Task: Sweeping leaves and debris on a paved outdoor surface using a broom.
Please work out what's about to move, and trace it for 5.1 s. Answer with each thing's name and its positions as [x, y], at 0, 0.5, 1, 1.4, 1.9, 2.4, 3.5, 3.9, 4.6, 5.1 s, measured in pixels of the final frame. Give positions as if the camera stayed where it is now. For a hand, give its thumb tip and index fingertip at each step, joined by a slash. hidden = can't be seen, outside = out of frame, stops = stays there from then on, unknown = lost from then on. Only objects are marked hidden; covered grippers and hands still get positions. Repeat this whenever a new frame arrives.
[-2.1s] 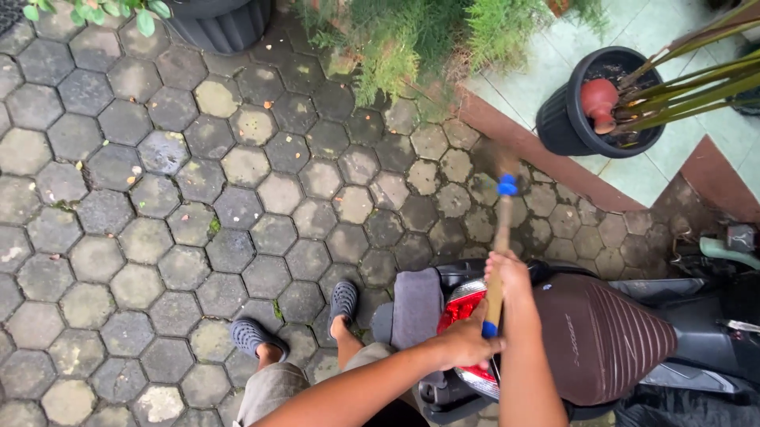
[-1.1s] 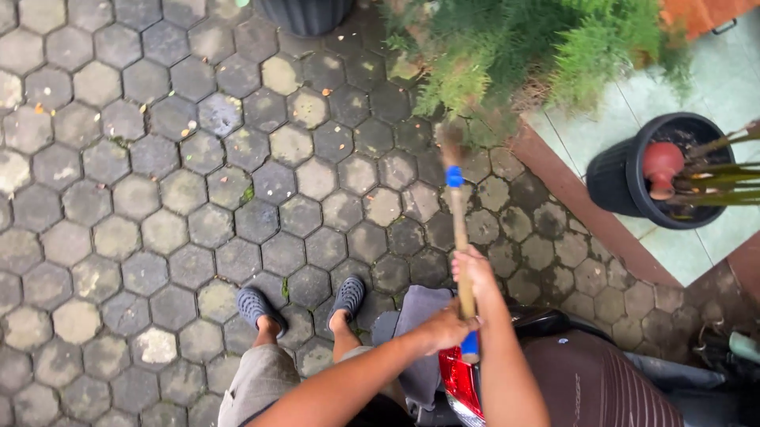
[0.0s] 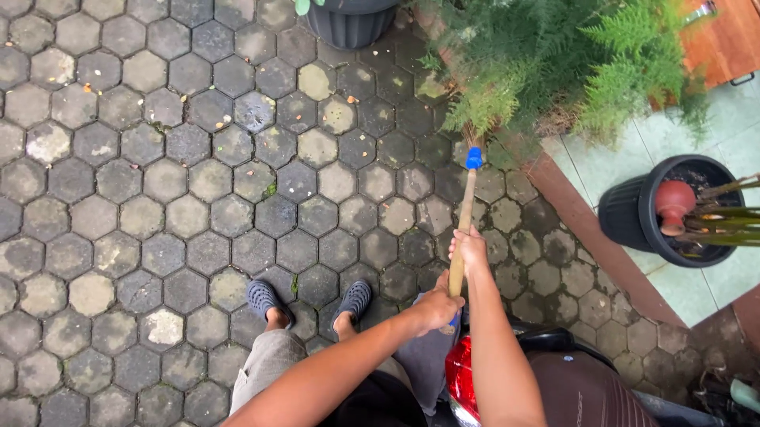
wooden-handled broom with blue fittings: [465, 217] [424, 199] [422, 193] [442, 170] [418, 142] [385, 137] [377, 139] [329, 151] [337, 162] [367, 213]
left hand: [472, 299]/[450, 270] [467, 308]/[435, 267] [438, 277]/[424, 256] [437, 272]/[439, 254] [446, 200]/[431, 192] [432, 183]/[415, 185] [409, 193]/[389, 188] [400, 209]/[360, 191] [399, 227]/[360, 204] [376, 280]/[358, 249]
right hand: [453, 230]/[465, 222] [430, 228]/[439, 214] [425, 211]/[429, 205] [444, 192]/[447, 187] [431, 164]/[436, 153] [403, 156]/[403, 148] [386, 166]/[393, 153] [355, 172]/[353, 163] [358, 181]/[357, 174] [368, 218]/[372, 214]

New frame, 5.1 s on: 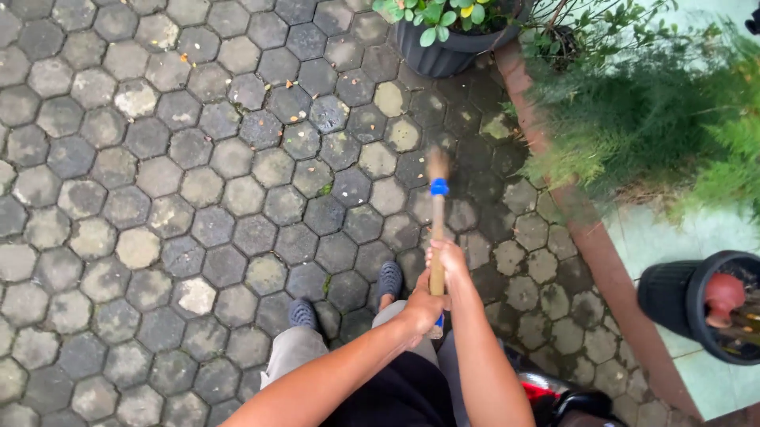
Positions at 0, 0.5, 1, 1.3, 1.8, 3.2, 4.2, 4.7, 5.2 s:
wooden-handled broom with blue fittings: [438, 235] [427, 264] [410, 277] [457, 296] [517, 317] [399, 268] [257, 252] [165, 202] [300, 196]
left hand: [451, 304]/[431, 269] [415, 368]/[410, 317] [430, 382]/[408, 328] [468, 426]/[450, 360] [511, 418]/[507, 392] [355, 365]/[363, 353] [119, 320]/[155, 299] [71, 315]/[79, 290] [242, 255]/[262, 236]
right hand: [430, 238]/[433, 235] [422, 277]/[427, 274] [412, 281]/[413, 286] [457, 304]/[460, 300] [503, 324]/[507, 322] [395, 270]/[407, 244] [270, 253]/[285, 244] [192, 202]/[200, 194] [311, 195]/[312, 200]

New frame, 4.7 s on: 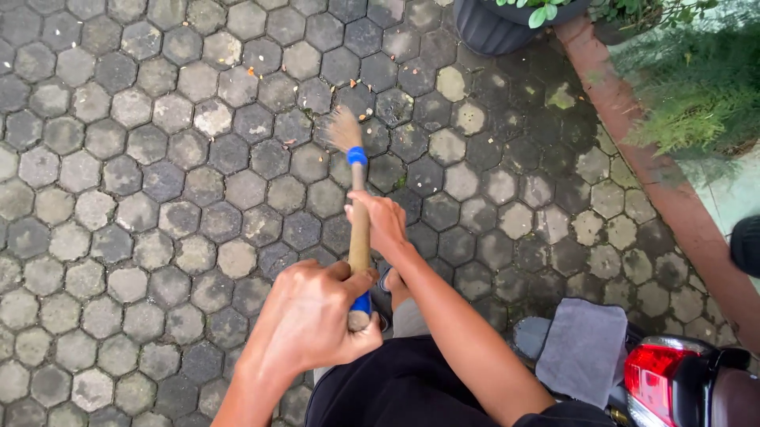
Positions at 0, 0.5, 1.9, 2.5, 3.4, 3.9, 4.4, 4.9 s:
wooden-handled broom with blue fittings: [359, 211] [451, 191] [378, 137] [292, 116] [283, 73] [380, 43] [371, 3] [359, 2]
left hand: [365, 317]/[359, 295] [451, 251]/[456, 232] [364, 201]/[369, 174] [330, 179]/[313, 172] [318, 125]/[305, 111] [355, 65]/[361, 55] [377, 40]/[372, 14] [453, 38]/[437, 35]
right hand: [348, 209]/[350, 201] [439, 189]/[435, 195] [375, 156]/[375, 145] [303, 143]/[302, 132] [289, 105]/[287, 95] [381, 73]/[381, 69] [374, 37]/[370, 29] [369, 45]/[364, 33]

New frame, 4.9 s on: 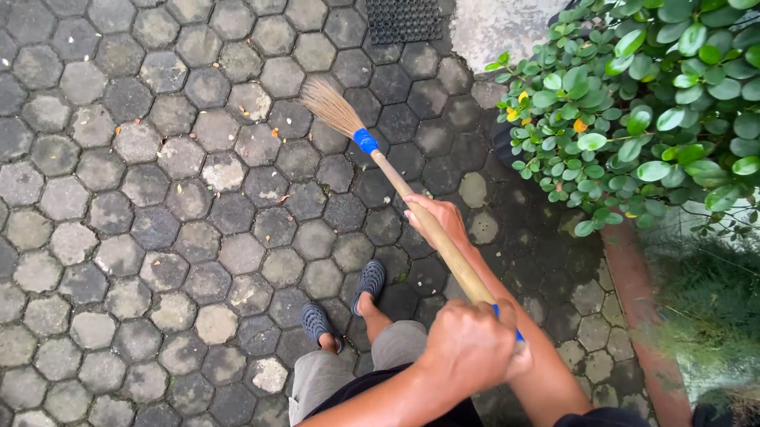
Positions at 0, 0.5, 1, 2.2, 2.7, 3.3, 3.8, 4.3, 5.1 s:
wooden-handled broom with blue fittings: [413, 202] [401, 237] [364, 262] [272, 267] [252, 230] [184, 227] [128, 227] [51, 204] [20, 131]
left hand: [510, 339]/[494, 324] [421, 334]/[415, 319] [354, 395]/[358, 362] [266, 417]/[266, 389] [287, 334]/[277, 329] [152, 315]/[150, 314] outside outside/[4, 357] [11, 205]/outside
right hand: [409, 216]/[407, 201] [394, 236]/[394, 225] [359, 250]/[358, 239] [279, 248]/[277, 235] [256, 231]/[249, 217] [214, 221]/[213, 207] [187, 222]/[185, 204] [122, 208]/[113, 194] [94, 158]/[87, 145]

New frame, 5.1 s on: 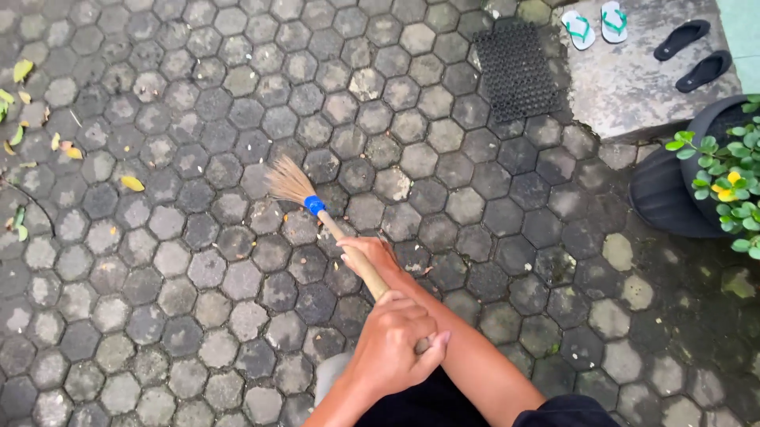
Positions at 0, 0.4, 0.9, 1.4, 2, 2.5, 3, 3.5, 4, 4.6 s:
wooden-handled broom with blue fittings: [347, 243] [395, 172] [386, 177] [374, 182] [370, 181] [362, 196] [400, 203] [360, 204] [330, 204] [289, 258]
left hand: [447, 325]/[416, 346] [396, 238]/[381, 264] [455, 260]/[432, 280] [459, 248]/[435, 271] [454, 249]/[431, 272] [454, 254]/[430, 272] [374, 246]/[347, 267] [334, 252]/[307, 280] [348, 273]/[314, 299] [272, 343]/[235, 363]
right hand: [345, 250]/[340, 240] [400, 199]/[389, 182] [389, 200]/[380, 187] [377, 208]/[371, 197] [373, 206]/[368, 195] [366, 217]/[363, 205] [402, 228]/[396, 209] [365, 225]/[359, 210] [330, 223]/[322, 209] [316, 268]/[302, 248]

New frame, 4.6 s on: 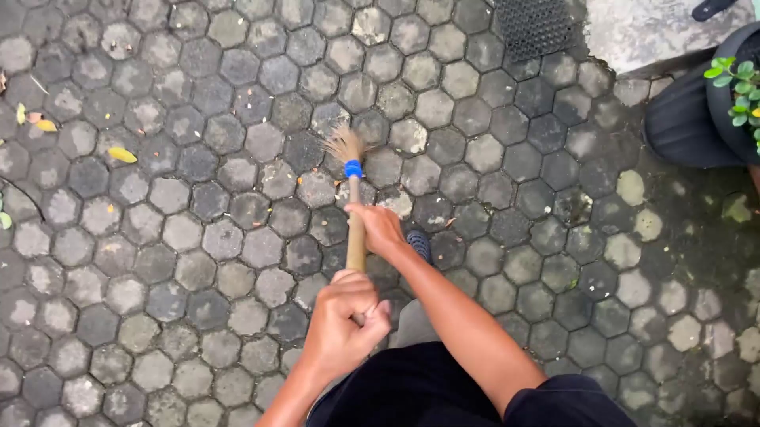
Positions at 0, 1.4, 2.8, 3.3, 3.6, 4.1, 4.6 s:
wooden-handled broom with blue fittings: [355, 216] [509, 332] [469, 352] [543, 364] [559, 392] [522, 415] outside
left hand: [390, 298]/[358, 322] outside outside outside outside outside outside
right hand: [363, 228]/[347, 208] [479, 323]/[473, 305] [429, 318]/[426, 301] [520, 341]/[509, 329] [514, 359]/[507, 339] [495, 386]/[485, 367] [465, 413]/[464, 404]

